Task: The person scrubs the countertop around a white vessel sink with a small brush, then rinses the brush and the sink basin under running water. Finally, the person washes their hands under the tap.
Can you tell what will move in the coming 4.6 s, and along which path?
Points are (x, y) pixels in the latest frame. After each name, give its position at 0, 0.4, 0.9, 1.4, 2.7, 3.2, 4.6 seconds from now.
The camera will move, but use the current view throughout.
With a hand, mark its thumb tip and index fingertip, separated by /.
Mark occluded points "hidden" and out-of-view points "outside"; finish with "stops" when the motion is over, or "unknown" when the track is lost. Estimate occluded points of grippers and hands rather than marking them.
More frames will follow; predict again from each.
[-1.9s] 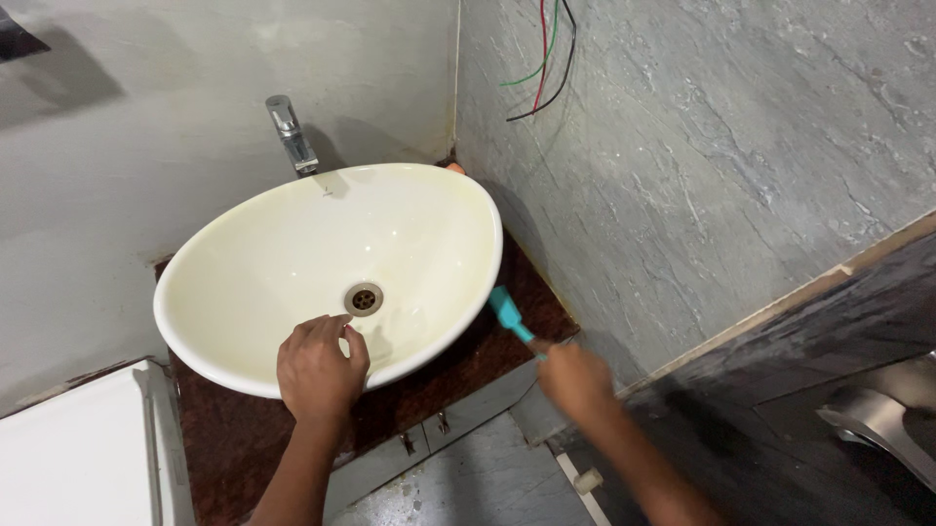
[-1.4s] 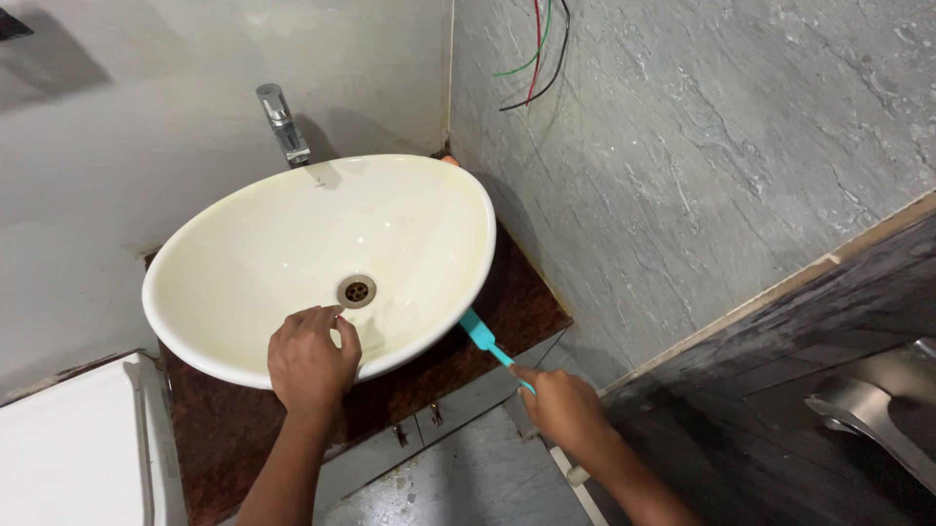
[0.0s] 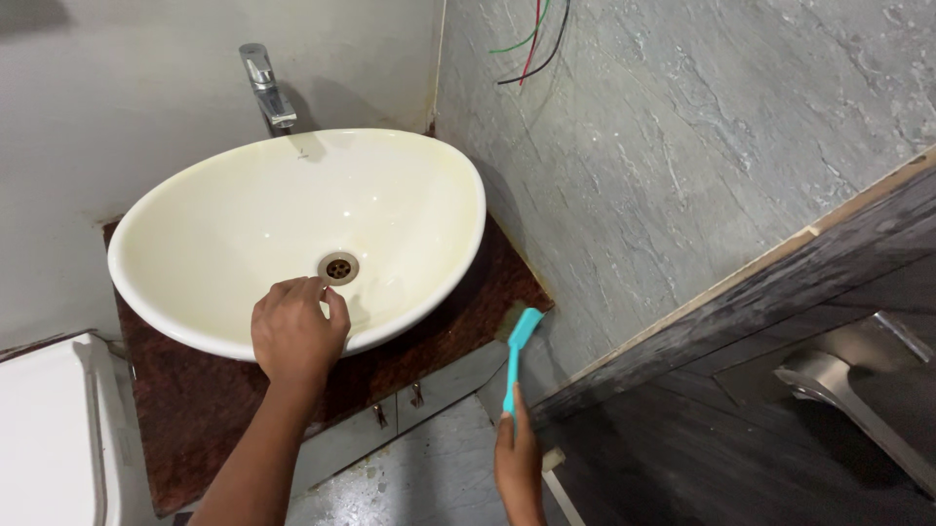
turquoise scrub brush: (513, 365) (506, 367) (458, 399) (534, 337) (411, 383) (445, 349) (482, 303)
right hand: (504, 409)/(520, 375) (494, 396)/(503, 375) (442, 456)/(458, 425) (528, 384)/(536, 345) (459, 397)/(443, 378) (494, 351)/(471, 339) (539, 306)/(501, 298)

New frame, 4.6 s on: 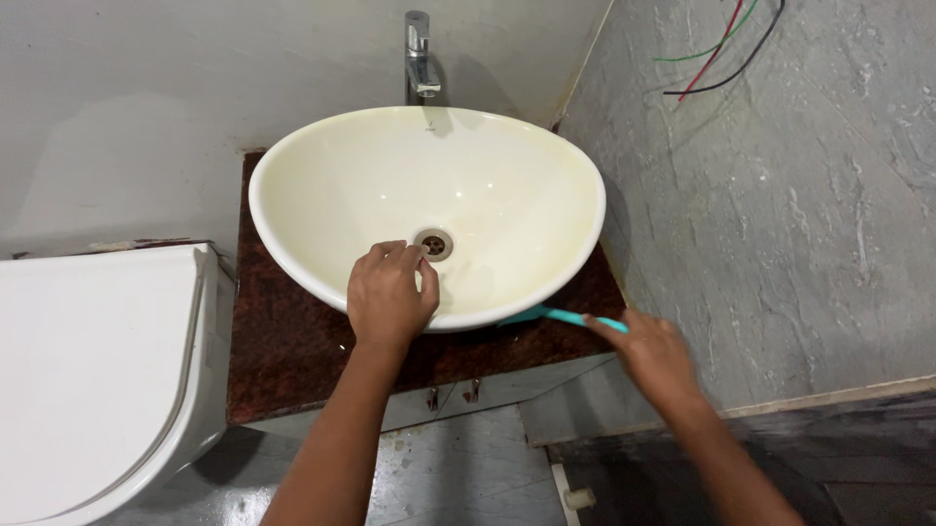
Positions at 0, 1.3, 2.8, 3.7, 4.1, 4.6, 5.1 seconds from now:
turquoise scrub brush: (567, 317) (500, 384) (309, 406) (289, 425) (283, 440) (243, 439) (308, 400)
left hand: (423, 262)/(418, 256) (342, 334)/(346, 291) (327, 494)/(336, 463) (283, 503)/(277, 449) (265, 503)/(269, 472) (232, 498)/(229, 469) (283, 442)/(279, 421)
right hand: (628, 337)/(589, 318) (516, 425)/(519, 404) (333, 437)/(340, 404) (404, 259)/(408, 258) (398, 264)/(404, 263) stops

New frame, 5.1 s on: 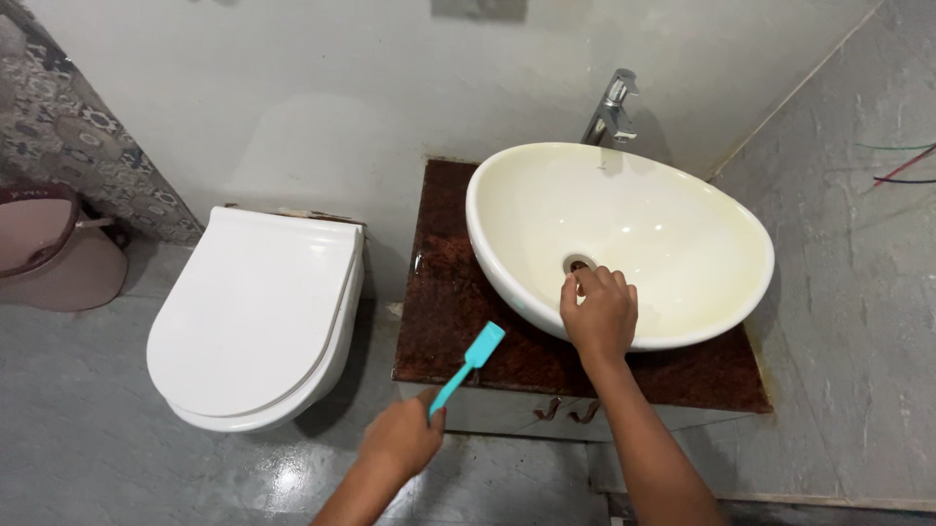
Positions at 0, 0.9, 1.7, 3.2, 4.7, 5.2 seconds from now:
turquoise scrub brush: (458, 377) (426, 303) (414, 305) (416, 325) (459, 355) (432, 340)
left hand: (437, 406)/(428, 389) (407, 322)/(415, 316) (404, 327)/(404, 313) (410, 355)/(409, 354) (444, 383)/(450, 368) (417, 364)/(420, 346)
right hand: (572, 278)/(574, 281) (574, 282)/(576, 292) (575, 286)/(579, 300) stops

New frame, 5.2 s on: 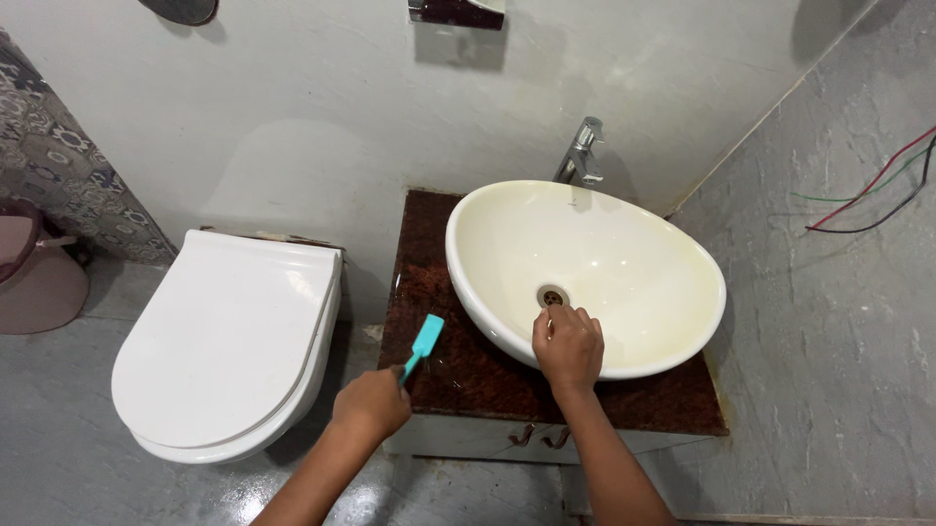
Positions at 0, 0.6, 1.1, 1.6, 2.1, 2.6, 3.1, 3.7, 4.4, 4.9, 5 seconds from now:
turquoise scrub brush: (409, 365) (391, 337) (402, 328) (408, 315) (391, 307) (395, 247) (415, 248) (426, 284) (416, 320) (441, 366) (437, 366)
left hand: (394, 390)/(397, 371) (380, 363)/(382, 354) (388, 356)/(396, 337) (395, 338)/(399, 323) (383, 329)/(383, 321) (397, 268)/(390, 263) (407, 267)/(406, 260) (413, 306)/(420, 289) (405, 346)/(410, 325) (422, 404)/(428, 373) (418, 406)/(425, 373)

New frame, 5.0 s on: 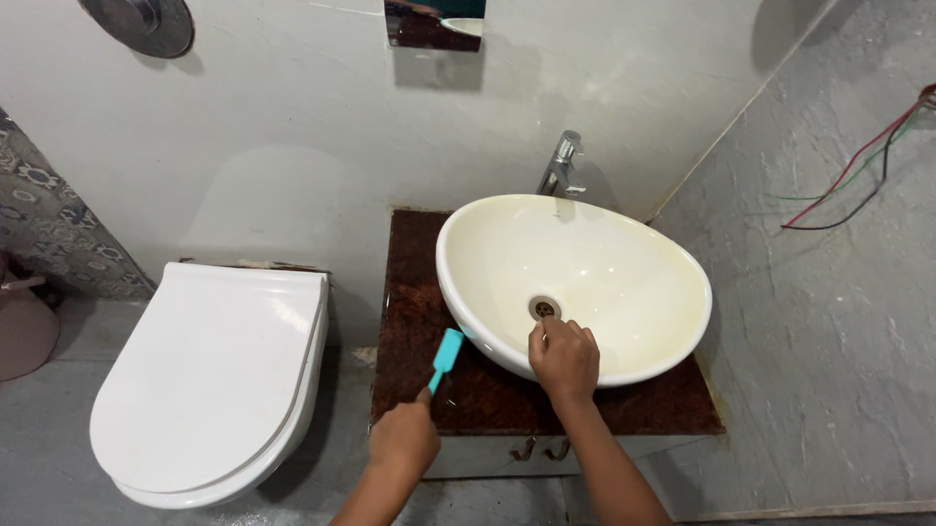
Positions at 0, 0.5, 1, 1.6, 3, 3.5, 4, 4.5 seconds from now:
turquoise scrub brush: (434, 381) (405, 386) (421, 386) (387, 397) (419, 388) (412, 413) (380, 416) (385, 433)
left hand: (418, 423)/(423, 389) (395, 424)/(395, 394) (403, 425)/(411, 393) (373, 433)/(378, 405) (405, 422)/(412, 398) (393, 455)/(400, 424) (367, 463)/(366, 430) (366, 484)/(369, 445)

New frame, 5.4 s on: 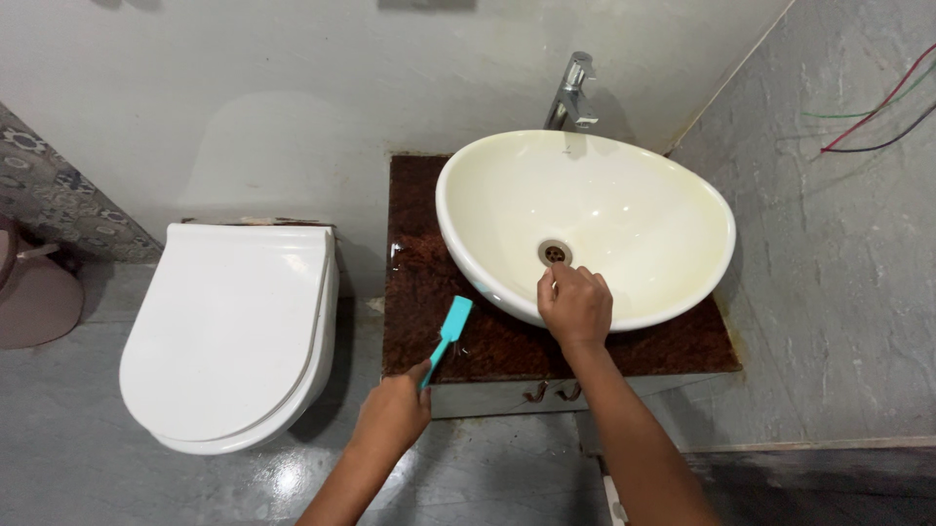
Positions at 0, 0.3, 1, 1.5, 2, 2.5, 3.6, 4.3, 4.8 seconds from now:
turquoise scrub brush: (437, 354) (420, 344) (404, 331) (389, 250) (525, 218) (548, 219) (555, 216) (537, 229) (530, 247)
left hand: (424, 388)/(424, 357) (408, 380)/(408, 350) (393, 369)/(386, 343) (385, 299)/(386, 277) (511, 246)/(513, 237) (537, 233)/(537, 230) (556, 220)/(556, 229) (523, 229)/(527, 236) (517, 242)/(508, 244)
right hand: (552, 270)/(556, 290) (550, 269)/(556, 287) (544, 270)/(550, 285) (538, 269)/(542, 279) (604, 120)/(603, 116) (577, 90)/(584, 85) (612, 110)/(605, 110) (626, 121)/(617, 122) (630, 122)/(619, 124)

